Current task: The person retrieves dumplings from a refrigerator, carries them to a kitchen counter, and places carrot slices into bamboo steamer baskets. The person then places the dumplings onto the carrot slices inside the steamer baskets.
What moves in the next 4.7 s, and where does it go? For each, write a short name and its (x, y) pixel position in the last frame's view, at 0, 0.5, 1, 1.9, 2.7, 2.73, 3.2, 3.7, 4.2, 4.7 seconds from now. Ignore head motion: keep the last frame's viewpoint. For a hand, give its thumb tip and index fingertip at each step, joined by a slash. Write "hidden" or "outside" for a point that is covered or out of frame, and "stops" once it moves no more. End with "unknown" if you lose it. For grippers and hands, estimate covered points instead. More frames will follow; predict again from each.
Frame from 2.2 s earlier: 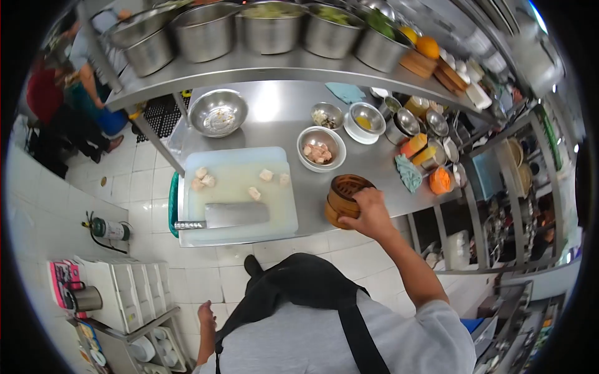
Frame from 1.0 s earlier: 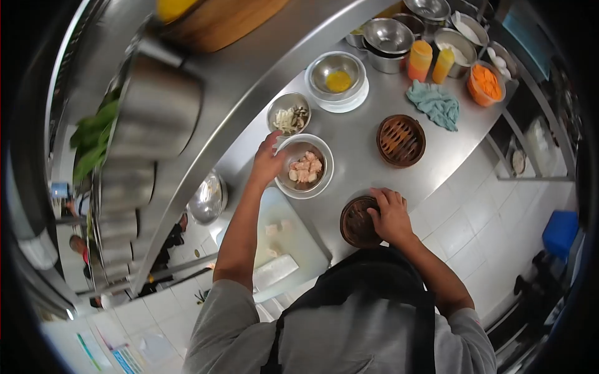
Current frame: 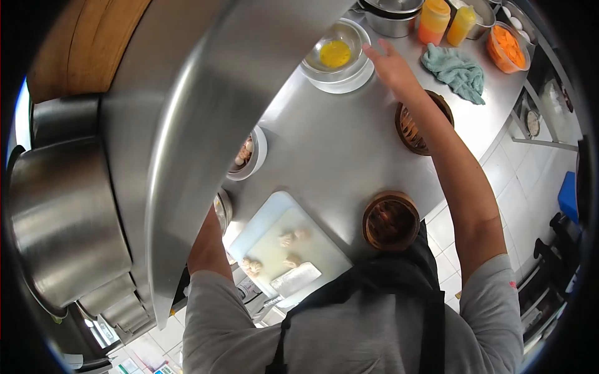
bamboo steamer basket: (421, 123) (421, 123) (421, 123) (421, 123) (421, 123) (421, 123) (397, 124) (323, 169) (315, 165) (315, 165)
stacked bowls with egg yolk: (338, 56) (337, 57) (317, 61) (292, 64) stops
left hand: (218, 149)/(214, 134) (219, 158)/(203, 144) (226, 165)/(211, 155) (274, 209)/(254, 192) (393, 266)/(383, 248) (396, 265)/(383, 247) (397, 230)/(392, 194) (357, 205)/(362, 182) (379, 214)/(359, 188) (383, 246)/(365, 234)
right hand: (365, 45)/(382, 42) (361, 52)/(370, 47) (323, 71)/(348, 61) (333, 156)/(330, 138) (456, 251)/(454, 227) (457, 251)/(454, 225) (422, 168)/(423, 149) (482, 141)/(472, 127) unknown

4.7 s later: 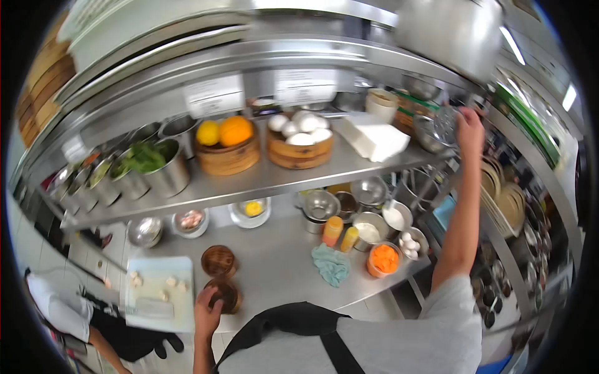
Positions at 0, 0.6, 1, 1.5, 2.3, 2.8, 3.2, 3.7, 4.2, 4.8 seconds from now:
perforated round steamer liner: (446, 126) (215, 289) (221, 295) stops
carrot slice: hidden hidden hidden hidden hidden hidden hidden (393, 246) (263, 266) (221, 290)
left hand: (222, 302)/(217, 289) (209, 288)/(209, 282) (235, 309)/(218, 296) (251, 296)/(246, 281) (223, 295)/(219, 270) (220, 300)/(221, 269) (220, 297)/(217, 274) (229, 286)/(228, 272) (255, 264)/(262, 263) (212, 293)/(210, 290)
right hand: (451, 116)/(454, 113) (436, 124)/(440, 111) (430, 129)/(432, 122) (354, 221)/(353, 210) (341, 240)/(343, 236) (392, 241)/(393, 236) (385, 254)/(384, 249) (395, 245)/(395, 246) (265, 266)/(261, 258) (220, 280)/(218, 276)

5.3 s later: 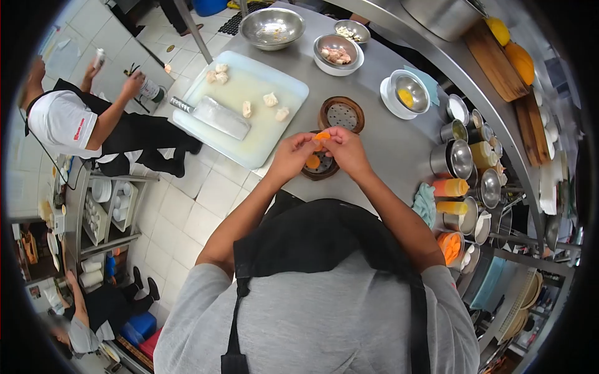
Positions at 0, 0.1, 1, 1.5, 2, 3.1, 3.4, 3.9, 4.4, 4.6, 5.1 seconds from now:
carrot slice: (322, 137) (322, 138) (356, 169) (437, 234) hidden (398, 194) (317, 149) (311, 142) (313, 151) stops
carrot slice: hidden hidden hidden (471, 252) hidden hidden (332, 158) (326, 152) (323, 156) stops
left hand: (316, 145)/(319, 140) (320, 143)/(321, 138) (370, 174)/(372, 171) (448, 239)/(450, 235) (457, 232)/(456, 230) (405, 207)/(405, 200) (327, 158)/(328, 157) (310, 145)/(311, 134) (307, 158)/(312, 147) (308, 159)/(311, 149) (318, 163)/(322, 151)
right hand: (323, 139)/(322, 136) (327, 137)/(326, 133) (461, 254)/(464, 246) (475, 256)/(476, 253) (462, 245)/(463, 241) (414, 203)/(417, 202) (349, 160)/(349, 153) (332, 153)/(333, 143) (328, 162)/(330, 157) (361, 174)/(364, 166) (456, 255)/(458, 250)

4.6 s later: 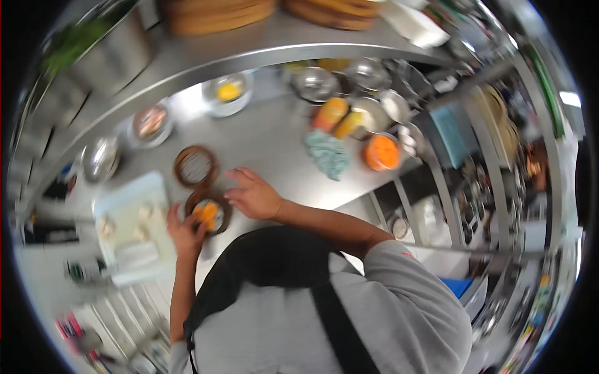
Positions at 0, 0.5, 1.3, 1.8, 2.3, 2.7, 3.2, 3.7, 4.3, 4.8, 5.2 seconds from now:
bunch of carrot slices: hidden hidden (405, 141) (277, 156) (213, 192) (181, 201) (183, 196) (196, 170) (194, 167) stops
left hand: (203, 226)/(197, 218) (208, 224)/(201, 214) (239, 198)/(233, 190) (268, 159)/(278, 144) (205, 196)/(206, 181) (171, 209)/(174, 201) (174, 200)/(177, 197) (181, 171)/(181, 165) (181, 176)/(181, 176) (182, 175)/(184, 174) (208, 188)/(206, 164)
right hand: (239, 201)/(234, 193) (394, 153)/(391, 147) (408, 143)/(410, 142) (299, 165)/(297, 149) (213, 190)/(209, 183) (179, 192)/(180, 189) (186, 152)/(184, 147) (197, 159)/(197, 149) (199, 172)/(194, 163) (197, 167)/(197, 159) (237, 163)/(222, 175)

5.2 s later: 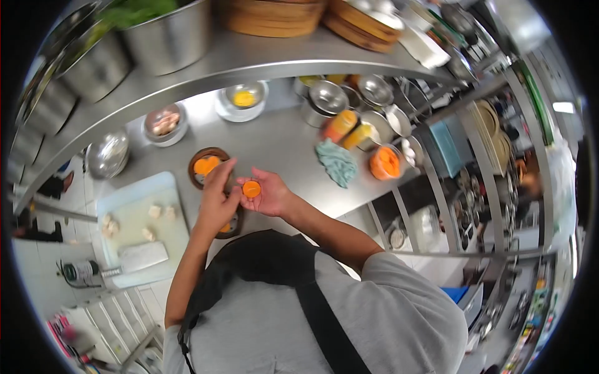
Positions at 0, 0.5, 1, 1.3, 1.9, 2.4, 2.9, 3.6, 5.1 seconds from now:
white dumpling: (169, 213) (169, 213) (169, 213) (165, 211) (224, 169) (210, 159) stops
white dumpling: (154, 211) (154, 211) (154, 211) (154, 211) (160, 213) (158, 224) (168, 221) (199, 194) (208, 171)
white dumpling: (149, 234) (149, 234) (145, 236) (144, 232) hidden hidden (143, 235) (143, 235) (180, 212)
left hand: (233, 187)/(233, 163) (233, 233)/(232, 222) (153, 242)/(136, 232) (143, 237)/(128, 222) (158, 218)/(153, 209) (145, 221)/(153, 218) (157, 218)/(169, 215) (175, 208)/(190, 211) (165, 223)/(180, 220)
right hand: (258, 165)/(243, 176) (377, 154)/(383, 144) (211, 229)/(196, 213) (175, 216)/(161, 212) (210, 176)/(211, 166) (204, 168)/(198, 153) (170, 233)/(153, 210) (197, 199)/(199, 187) (176, 213)/(171, 205)

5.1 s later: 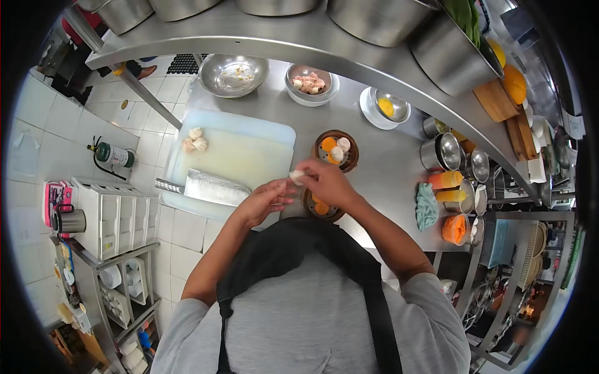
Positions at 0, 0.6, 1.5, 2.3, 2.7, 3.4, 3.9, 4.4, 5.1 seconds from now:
white dumpling: (297, 177) (329, 144) stops
white dumpling: (200, 144) (200, 144) (200, 144) (214, 145) (315, 171) (331, 199) hidden hidden hidden
white dumpling: (196, 134) (196, 134) (196, 134) (193, 133) (200, 136) (302, 186) (320, 196) (323, 193) (321, 204)
white dumpling: (188, 145) (188, 145) (187, 143) (186, 139) (191, 139) (286, 195) (302, 204) (307, 203) (293, 184)
left hand: (281, 180)/(292, 183) (237, 186)/(251, 180) (190, 150)/(184, 131) (192, 138)/(186, 130) (202, 140)/(194, 133) (295, 183)/(298, 182) (314, 187)/(317, 201) (319, 194)/(317, 202) (285, 160)/(306, 175)
right hand: (303, 179)/(301, 168) (346, 152)/(341, 135) (219, 160)/(210, 143) (215, 140)/(208, 146) (314, 177)/(312, 164) (321, 205)/(326, 179) (318, 207)/(326, 187) (326, 196)/(329, 188) (322, 204)/(320, 191)

